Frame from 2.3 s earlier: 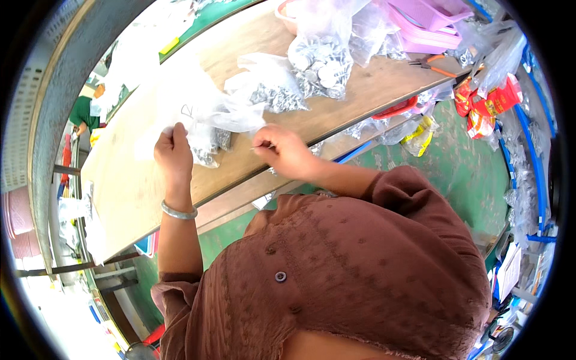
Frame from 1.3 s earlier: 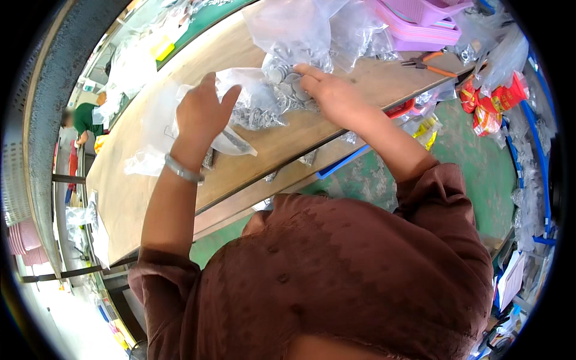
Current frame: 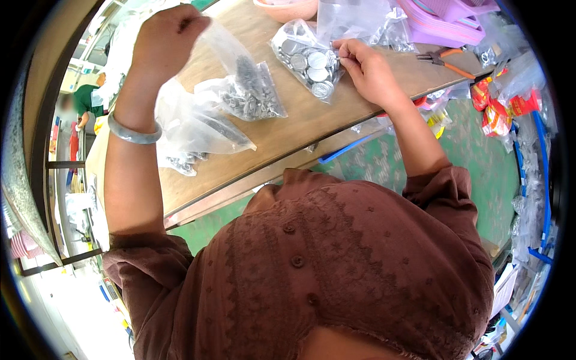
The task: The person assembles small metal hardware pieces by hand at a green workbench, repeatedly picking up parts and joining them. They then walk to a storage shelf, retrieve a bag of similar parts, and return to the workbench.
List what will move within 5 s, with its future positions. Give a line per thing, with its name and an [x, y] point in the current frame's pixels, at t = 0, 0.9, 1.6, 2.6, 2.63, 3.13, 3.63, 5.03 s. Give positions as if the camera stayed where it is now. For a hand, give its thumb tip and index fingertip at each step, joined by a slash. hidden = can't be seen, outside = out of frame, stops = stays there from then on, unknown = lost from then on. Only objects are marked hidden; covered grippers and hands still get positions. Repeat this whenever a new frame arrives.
clear bag of round metal discs: [310, 59] [313, 45] [313, 45] [313, 45] [313, 45] [313, 45] [313, 45] hidden
small silver metal fitting: hidden [339, 74] [309, 121] [334, 206] [336, 208] [405, 170] hidden hidden
small dark metal clasp: hidden hidden [213, 135] [305, 216] [308, 217] hidden hidden hidden
left hand: [206, 22]/[197, 24] [214, 61]/[211, 62] [235, 131]/[239, 129] [316, 209]/[326, 208] [320, 208]/[329, 209] [400, 172]/[398, 174] [482, 165]/[480, 168] [533, 141]/[533, 143]
right hand: [344, 59]/[346, 54] [346, 74]/[340, 67] [318, 121]/[296, 115] [338, 213]/[336, 199] [339, 214]/[337, 201] [400, 178]/[399, 168] [482, 176]/[482, 163] unknown

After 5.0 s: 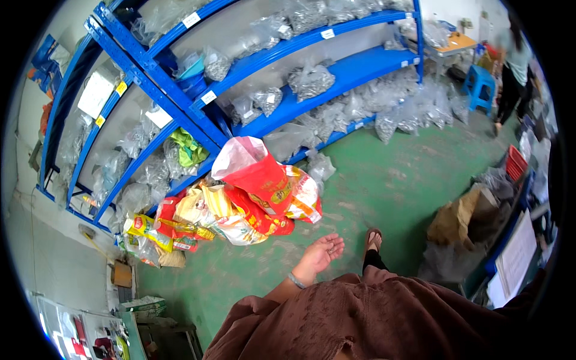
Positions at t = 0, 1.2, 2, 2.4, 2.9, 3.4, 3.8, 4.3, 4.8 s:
left hand: [322, 245]/[325, 238] [327, 65]/[331, 63] [350, 40]/[352, 40] [339, 30]/[339, 28] [322, 21]/[317, 21] [327, 18]/[320, 17] stops

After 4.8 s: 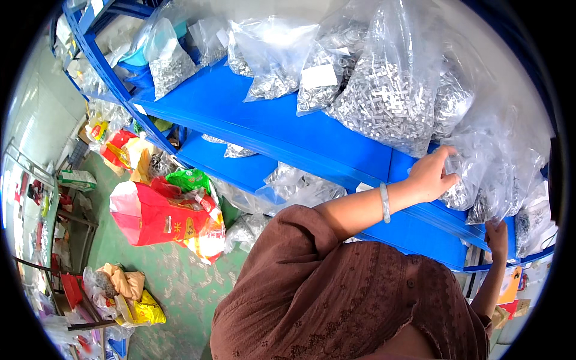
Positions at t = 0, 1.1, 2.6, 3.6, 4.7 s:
large clear bag of silver hardware: [464, 173] [467, 168] [499, 190] stops
narrow clear bag of silver hardware: [495, 189] [490, 201] [495, 202] [494, 196] [495, 193]
left hand: [455, 180]/[449, 151] [451, 161]/[445, 136] [445, 210]/[445, 195] [515, 162]/[515, 156] [499, 161]/[492, 157]
right hand: [488, 222]/[489, 226] [477, 229]/[479, 225] [501, 194]/[500, 189] [492, 207]/[495, 207] [493, 208]/[494, 207]

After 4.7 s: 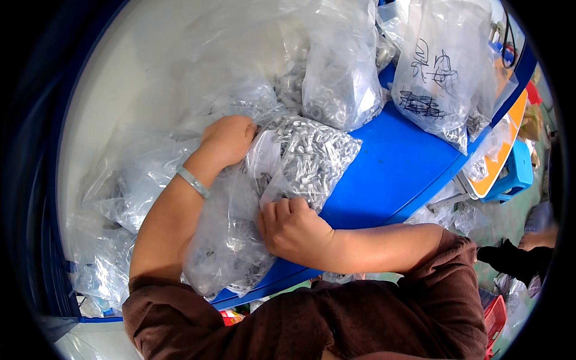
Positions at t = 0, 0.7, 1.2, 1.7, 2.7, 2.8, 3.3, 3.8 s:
small dark metal clasp: hidden [208, 142] [264, 357] outside hidden hidden hidden hidden
narrow clear bag of silver hardware: [230, 243] [237, 254] [223, 318] hidden hidden hidden hidden hidden
left hand: [252, 125]/[246, 133] [217, 127]/[233, 110] outside outside outside outside unknown
right hand: [279, 226]/[283, 219] [267, 215]/[268, 205] [338, 323]/[334, 312] outside outside outside outside unknown

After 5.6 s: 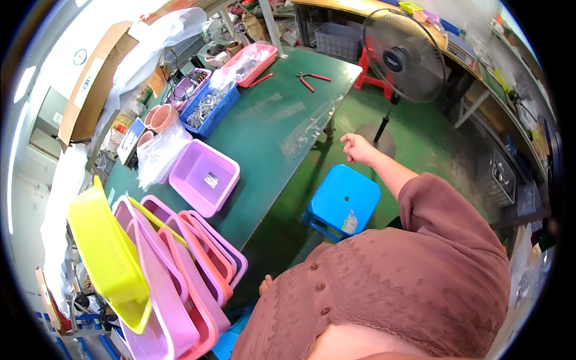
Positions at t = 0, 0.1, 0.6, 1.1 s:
left hand: [277, 282]/[275, 287] [278, 267]/[275, 270] [281, 193]/[271, 194] [268, 163]/[263, 164]
right hand: [343, 142]/[345, 147] [327, 113]/[330, 118] [262, 57]/[255, 57] [250, 70]/[248, 70]

